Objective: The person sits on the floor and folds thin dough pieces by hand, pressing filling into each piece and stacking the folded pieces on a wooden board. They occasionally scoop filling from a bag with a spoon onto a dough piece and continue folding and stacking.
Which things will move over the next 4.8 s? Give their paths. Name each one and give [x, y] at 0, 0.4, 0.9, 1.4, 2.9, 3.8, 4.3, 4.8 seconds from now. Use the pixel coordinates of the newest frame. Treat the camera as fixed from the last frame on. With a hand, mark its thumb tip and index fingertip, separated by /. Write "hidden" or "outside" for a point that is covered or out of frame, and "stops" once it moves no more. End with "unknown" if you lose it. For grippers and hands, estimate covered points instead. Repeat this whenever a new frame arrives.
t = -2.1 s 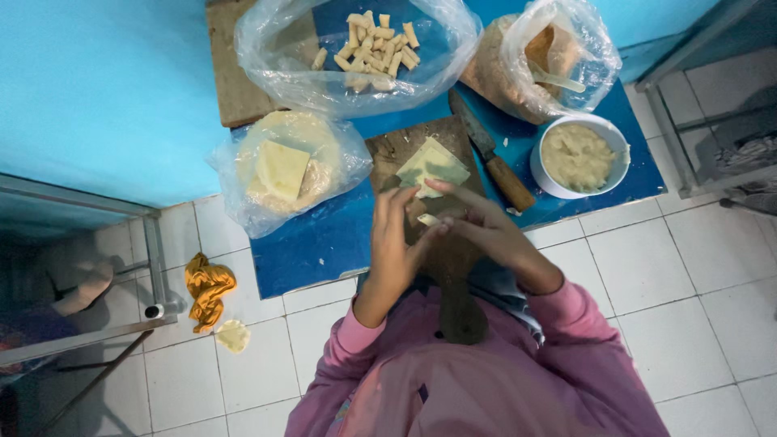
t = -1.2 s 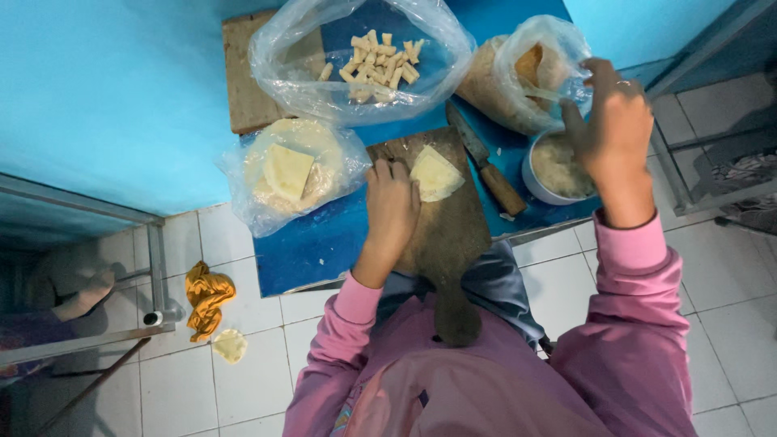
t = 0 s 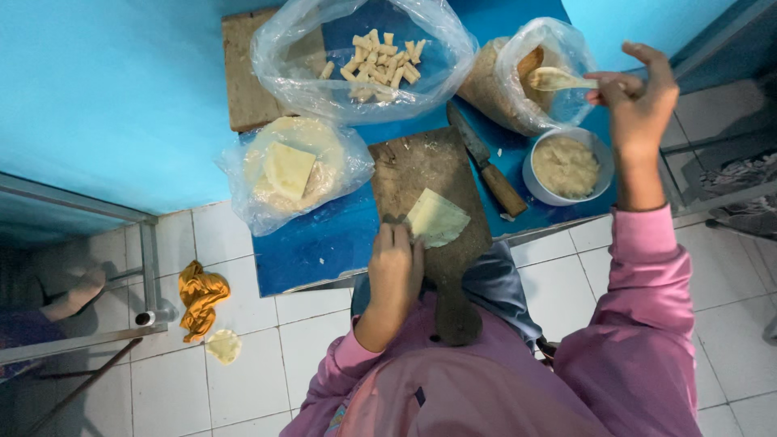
pale plastic spoon: [560, 80] [523, 158] [449, 231] [563, 85] [447, 222] [548, 91] stops
left hand: [421, 241]/[409, 232] [419, 240]/[409, 236] [416, 241]/[403, 239] [415, 238]/[408, 232] [412, 236]/[406, 222] [418, 240]/[412, 235] [425, 240]/[424, 234] [430, 240]/[429, 230]
right hand: [603, 70]/[623, 33] [569, 160]/[580, 126] [487, 265]/[477, 260] [600, 106]/[619, 77] [495, 242]/[498, 235] [546, 128]/[565, 83] [463, 232]/[470, 197] [460, 230]/[476, 194]

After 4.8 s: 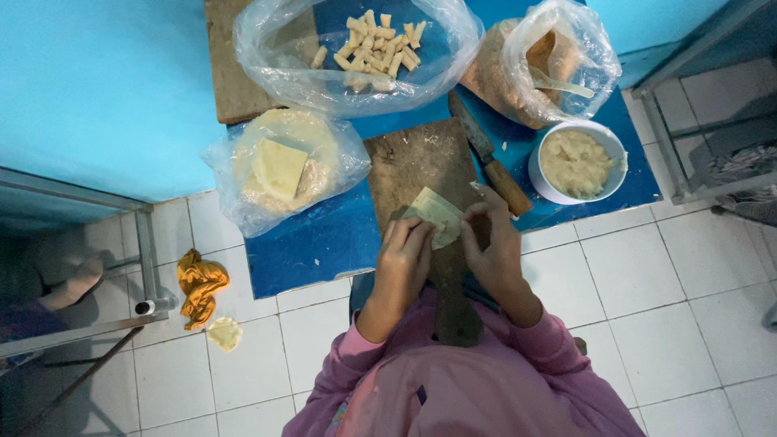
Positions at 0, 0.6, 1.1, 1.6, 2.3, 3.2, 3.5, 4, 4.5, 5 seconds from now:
thin dough wrapper: [435, 215] [431, 208] [431, 209] [430, 206] [428, 203] [425, 200] [416, 191] [440, 190] [445, 179] [369, 5]
left hand: [430, 236]/[429, 226] [431, 239]/[431, 225] [435, 248]/[435, 229] [428, 231]/[427, 222] [423, 230]/[428, 221] [418, 216]/[422, 208] [414, 206]/[405, 180] [436, 225]/[415, 190] [431, 220]/[394, 183] [423, 222]/[404, 208]
right hand: [461, 225]/[478, 187] [440, 243]/[450, 212] [454, 230]/[454, 213] [449, 228]/[445, 194] [444, 223]/[434, 185] [438, 217]/[429, 193] [440, 220]/[425, 185] [455, 200]/[457, 151] [453, 180]/[435, 148] [557, 96]/[573, 72]

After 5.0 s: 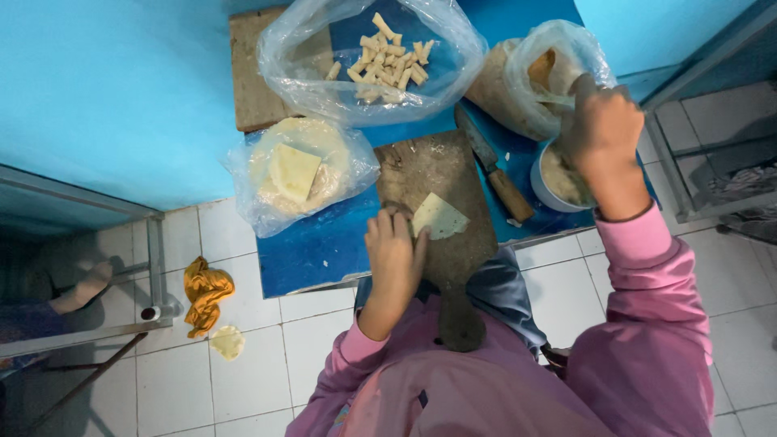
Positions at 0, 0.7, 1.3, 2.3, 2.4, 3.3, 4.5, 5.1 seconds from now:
pale plastic spoon: [555, 98] [552, 91] [565, 87] [452, 222] [451, 224] [552, 108] stops
left hand: [428, 230]/[410, 216] [426, 219]/[416, 209] [420, 238]/[410, 220] [417, 233]/[407, 210] [417, 233]/[407, 211] [418, 240]/[410, 218] [431, 250]/[433, 235] [432, 251]/[430, 234]
right hand: [559, 112]/[574, 90] [559, 89]/[569, 56] [605, 71]/[620, 43] [494, 231]/[501, 216] [495, 233]/[501, 221] [592, 127]/[627, 91] [450, 239]/[459, 217] [451, 253]/[440, 230]

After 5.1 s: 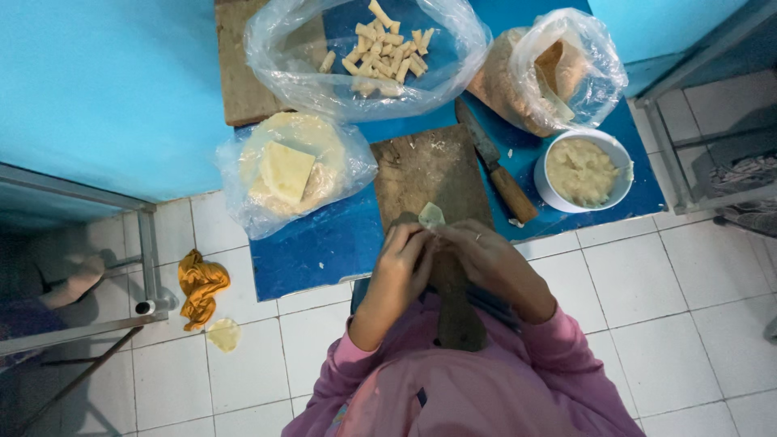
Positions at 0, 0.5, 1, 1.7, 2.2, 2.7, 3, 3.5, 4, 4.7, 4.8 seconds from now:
thin dough wrapper: [431, 217] [430, 218] [427, 216] [430, 213] [423, 203] [423, 196] [420, 220] hidden hidden hidden hidden
stack of cut dough wrappers: [287, 171] [287, 171] [287, 171] [287, 171] [287, 171] [287, 171] [287, 171] [287, 171] [299, 154] [412, 209] [418, 214]
left hand: [431, 249]/[429, 233] [427, 244]/[429, 234] [424, 237]/[425, 226] [418, 225]/[420, 221] [418, 222]/[419, 212] [412, 205]/[409, 186] [434, 227]/[407, 188] [371, 235]/[344, 211] [306, 230]/[306, 219] [413, 227]/[404, 210] [417, 227]/[409, 215]
right hand: [450, 251]/[439, 228] [446, 246]/[443, 222] [440, 237]/[439, 216] [442, 223]/[434, 202] [438, 219]/[425, 197] [436, 205]/[431, 167] [438, 220]/[426, 181] [391, 98]/[412, 12] [309, 154]/[282, 101] [424, 239]/[439, 196] [434, 232]/[448, 195]

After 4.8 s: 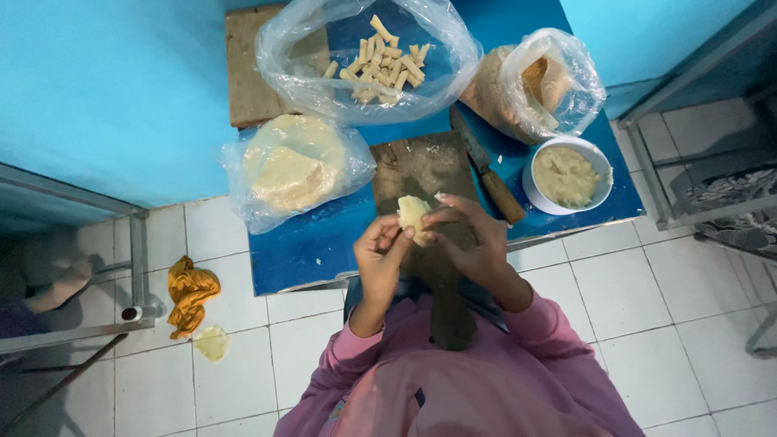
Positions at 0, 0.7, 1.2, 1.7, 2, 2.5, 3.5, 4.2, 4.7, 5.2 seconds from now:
stack of cut dough wrappers: [413, 216] [393, 216] [389, 219] [402, 217] [404, 220] [387, 230] [405, 220] [406, 224] [410, 236] [381, 237]
thin dough wrapper: hidden [441, 181] [415, 172] stops
thin dough wrapper: hidden hidden hidden hidden hidden [444, 150] [436, 177] stops
thin dough wrapper: hidden hidden hidden hidden hidden hidden hidden hidden [427, 234] [448, 150]
left hand: [411, 230]/[404, 219] [372, 222]/[373, 219] [371, 226]/[375, 220] [402, 232]/[401, 224] [407, 236]/[398, 228] [379, 232]/[376, 225] [402, 236]/[403, 227] [410, 244]/[405, 236] [400, 243]/[401, 237] [363, 240]/[370, 231]
right hand: [428, 235]/[442, 198] [462, 178]/[475, 141] [432, 193]/[426, 161] [412, 234]/[420, 202] [425, 230]/[432, 201] [454, 173]/[451, 155] [410, 241]/[422, 213] [422, 243]/[430, 206] [438, 226]/[438, 196] [470, 171]/[475, 158]

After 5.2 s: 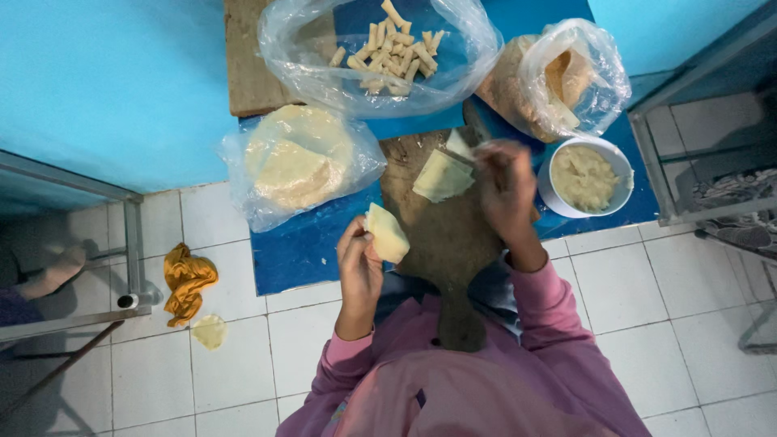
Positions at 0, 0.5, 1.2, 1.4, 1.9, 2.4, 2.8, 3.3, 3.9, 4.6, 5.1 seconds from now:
stack of cut dough wrappers: [386, 233] [389, 232] [395, 234] [394, 234] [409, 234] [408, 225] [407, 236] [380, 231] [393, 231] [438, 181] [436, 180]
thin dough wrapper: [459, 146] [442, 176] [438, 182] [437, 182] [442, 179] [442, 179] [442, 179] hidden hidden hidden hidden
thin dough wrapper: hidden hidden hidden hidden hidden hidden [435, 231] [441, 180] [444, 188] hidden hidden
left hand: [367, 236]/[374, 226] [370, 237]/[376, 225] [378, 235]/[382, 227] [379, 237]/[382, 229] [403, 241]/[399, 237] [413, 241]/[410, 239] [394, 234]/[392, 231] [358, 226]/[362, 228] [379, 230]/[372, 226] [430, 222]/[427, 209] [430, 226]/[428, 219]
right hand: [479, 167]/[486, 153] [462, 201]/[455, 190] [446, 173]/[440, 146] [447, 170]/[437, 143] [438, 207]/[438, 176] [424, 239]/[433, 207] [443, 223]/[451, 191] [462, 199]/[458, 186] [445, 228]/[458, 188] [458, 201]/[473, 167] [453, 200]/[455, 154]

